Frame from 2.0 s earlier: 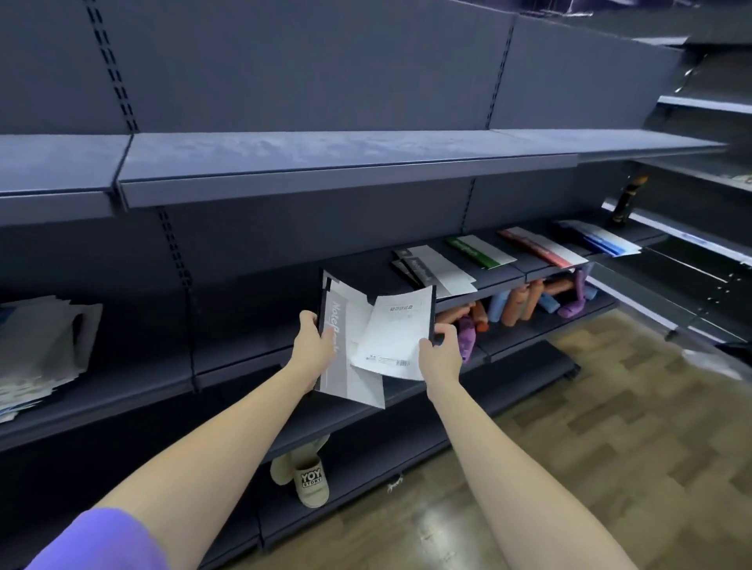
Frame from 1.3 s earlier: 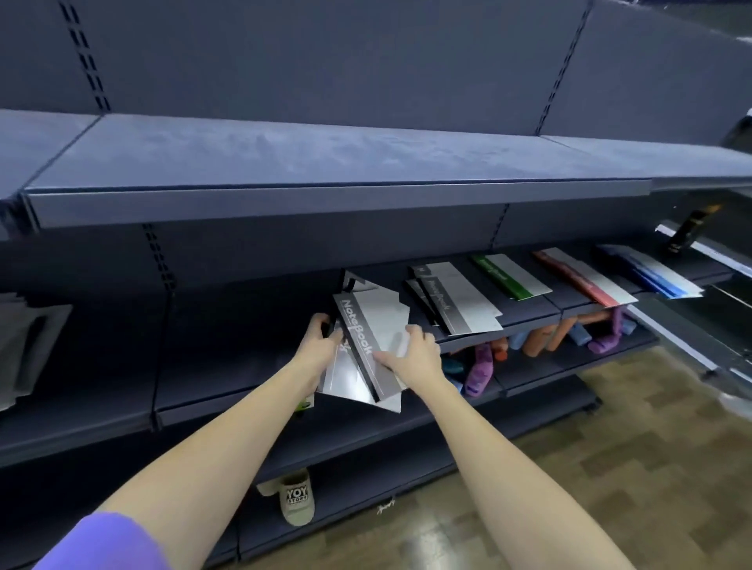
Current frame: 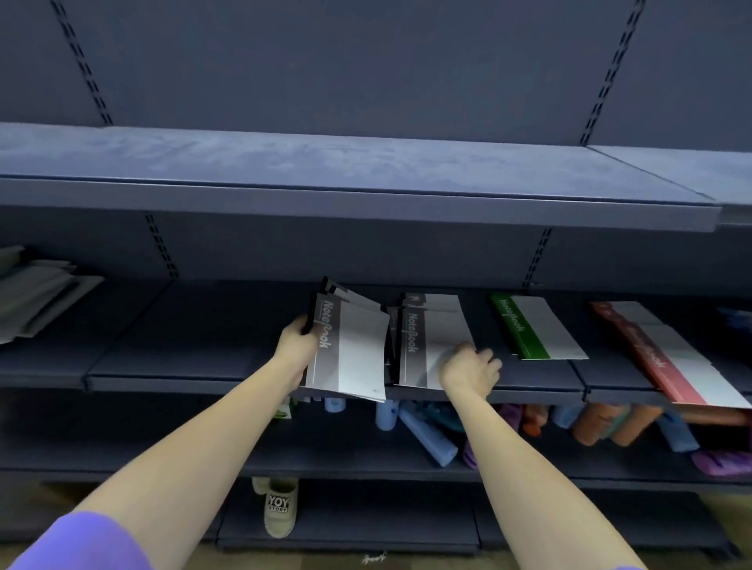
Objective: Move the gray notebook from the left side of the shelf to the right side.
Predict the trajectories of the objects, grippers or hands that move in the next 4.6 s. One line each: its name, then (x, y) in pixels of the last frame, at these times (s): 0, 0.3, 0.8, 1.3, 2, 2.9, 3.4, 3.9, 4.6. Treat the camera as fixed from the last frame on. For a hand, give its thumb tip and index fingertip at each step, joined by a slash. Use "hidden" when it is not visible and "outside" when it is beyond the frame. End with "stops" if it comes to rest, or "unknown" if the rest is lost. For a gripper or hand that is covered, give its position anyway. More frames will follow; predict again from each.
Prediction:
gray notebook: (432, 348) (448, 339) (448, 339) hidden hidden hidden hidden hidden hidden
gray notebook: (348, 347) (365, 346) (381, 352) (424, 351) (447, 347) hidden hidden hidden hidden
gray notebook: hidden hidden (337, 361) (351, 354) (371, 350) (427, 356) (443, 344) hidden hidden
gray notebook: hidden hidden hidden hidden hidden (373, 385) (419, 403) (460, 389) (484, 419)
left hand: (322, 321)/(319, 313) (337, 321)/(330, 312) (347, 327)/(328, 316) (327, 334)/(312, 322) (341, 331)/(328, 320) (318, 336)/(301, 320) (343, 332)/(323, 316) (337, 333)/(327, 317) (332, 333)/(320, 319)
right hand: (461, 365)/(461, 360) (397, 341)/(407, 343) (405, 364)/(415, 358) (456, 354)/(460, 349) (384, 357)/(403, 355) (454, 367)/(466, 360) (387, 347)/(404, 352) (437, 354)/(453, 346) (419, 344)/(420, 354)

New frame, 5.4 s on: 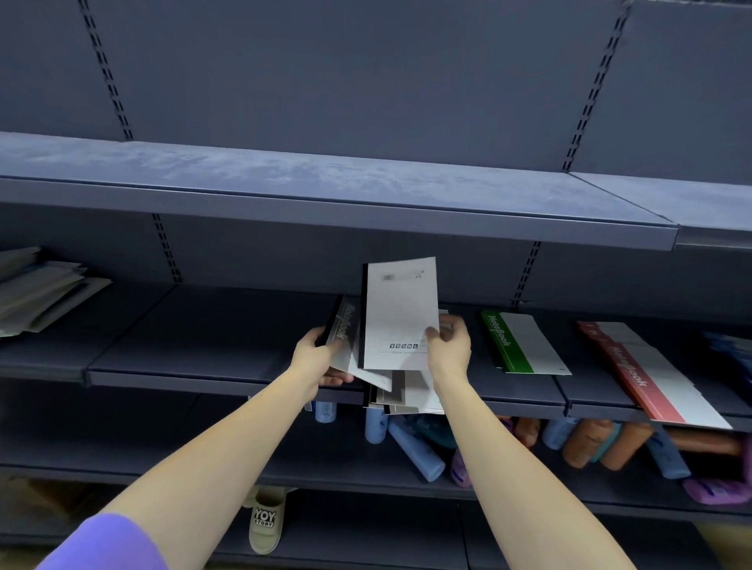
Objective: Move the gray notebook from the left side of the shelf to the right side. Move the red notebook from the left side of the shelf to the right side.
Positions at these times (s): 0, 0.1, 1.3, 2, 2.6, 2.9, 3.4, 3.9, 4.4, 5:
gray notebook: (401, 314) (408, 304) (383, 342) (420, 365) hidden hidden hidden hidden hidden hidden
gray notebook: (349, 344) (357, 350) (346, 321) (362, 333) (405, 357) (411, 362) stops
left hand: (343, 341)/(330, 330) (340, 345)/(329, 334) (340, 353)/(330, 334) (335, 343)/(328, 328) (347, 358)/(352, 345) (340, 357)/(346, 349) (262, 357)/(266, 351) (66, 385)/(80, 369) outside outside
right hand: (432, 332)/(436, 322) (438, 326)/(442, 316) (413, 343)/(410, 358) (433, 359)/(434, 372) (428, 367)/(437, 375) (436, 374)/(449, 363) (296, 370)/(305, 352) (113, 385)/(132, 365) (9, 352)/(22, 338) outside

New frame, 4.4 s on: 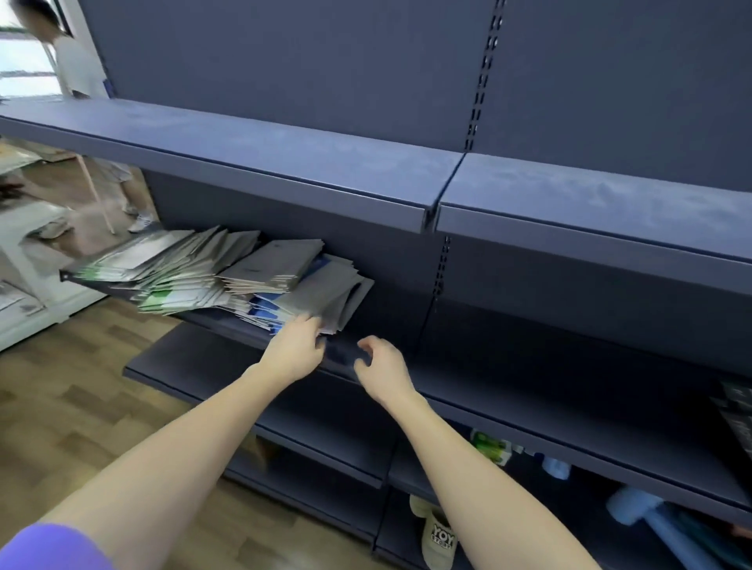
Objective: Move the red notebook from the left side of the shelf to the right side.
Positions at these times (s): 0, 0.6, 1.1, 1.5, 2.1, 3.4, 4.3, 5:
red notebook: (274, 261) (274, 261) (273, 265) (282, 275) (332, 350) outside outside outside
left hand: (317, 339)/(320, 326) (246, 311)/(256, 291) (242, 300)/(248, 286) (240, 297)/(255, 286) (276, 359)/(302, 348) outside outside outside
right hand: (360, 361)/(359, 345) (290, 291)/(294, 270) (285, 278)/(298, 279) (281, 294)/(280, 297) (330, 399)/(336, 380) outside outside outside

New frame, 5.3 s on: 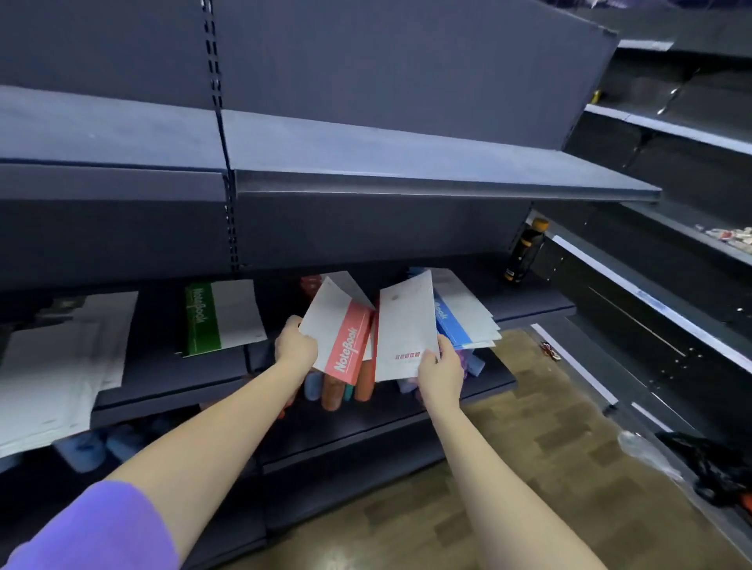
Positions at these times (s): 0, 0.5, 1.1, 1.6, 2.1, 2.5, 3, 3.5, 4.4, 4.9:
red notebook: (407, 326) (366, 318) (359, 329) (360, 336) (361, 345) (345, 335) (349, 321) (355, 318) hidden hidden
red notebook: (337, 330) (319, 345) (312, 346) (295, 343) (304, 328) (292, 341) (260, 332) (258, 357) (355, 334) (349, 323)
left hand: (303, 338)/(308, 329) (294, 347)/(298, 336) (286, 357)/(288, 342) (272, 357)/(276, 340) (272, 353)/(277, 337) (272, 355)/(277, 339) (215, 346)/(223, 327) (209, 335)/(239, 326) (325, 343)/(320, 325) (323, 349)/(314, 335)
right hand: (434, 352)/(429, 337) (365, 367)/(356, 349) (375, 356)/(389, 359) (407, 346)/(408, 333) (337, 360)/(340, 334) (379, 368)/(339, 343) (334, 350)/(336, 338) (266, 320)/(258, 292) (367, 320)/(370, 315) (346, 348)/(345, 338)

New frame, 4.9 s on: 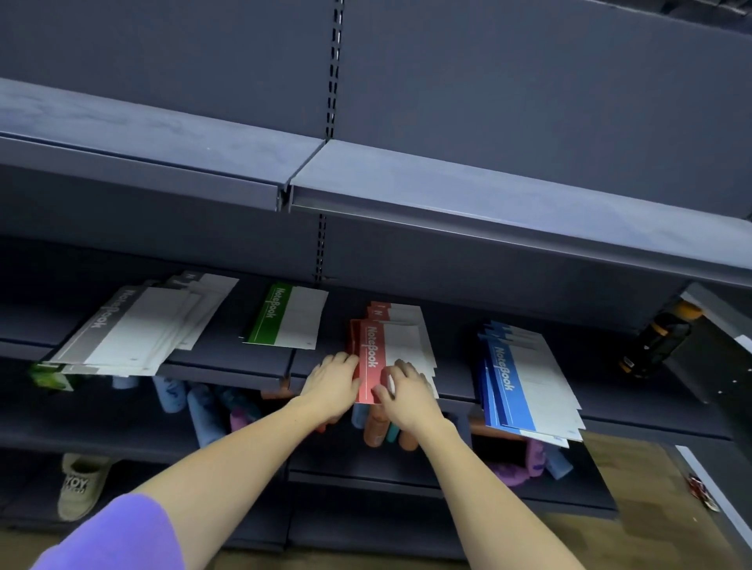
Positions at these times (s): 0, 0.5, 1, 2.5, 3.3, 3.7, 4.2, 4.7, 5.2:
left hand: (358, 375)/(357, 359) (333, 415)/(328, 394) (204, 441)/(206, 421) outside outside outside outside outside outside
right hand: (379, 383)/(385, 372) (363, 421)/(359, 403) (240, 461)/(250, 425) outside outside outside outside outside outside

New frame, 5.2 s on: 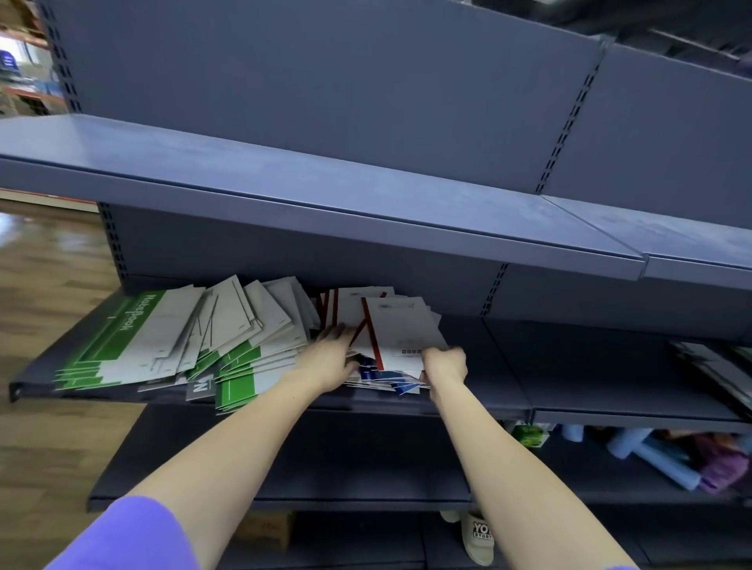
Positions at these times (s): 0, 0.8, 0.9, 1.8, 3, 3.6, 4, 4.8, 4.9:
bunch of red notebooks: (397, 331) (384, 334) (384, 337) (437, 394) outside outside outside outside outside
left hand: (357, 362)/(355, 323) (350, 361)/(348, 322) (350, 364)/(352, 321) (384, 397)/(414, 378) outside outside outside outside outside
right hand: (430, 357)/(435, 354) (409, 354)/(421, 354) (408, 358)/(421, 359) (476, 419)/(470, 410) outside outside outside outside outside

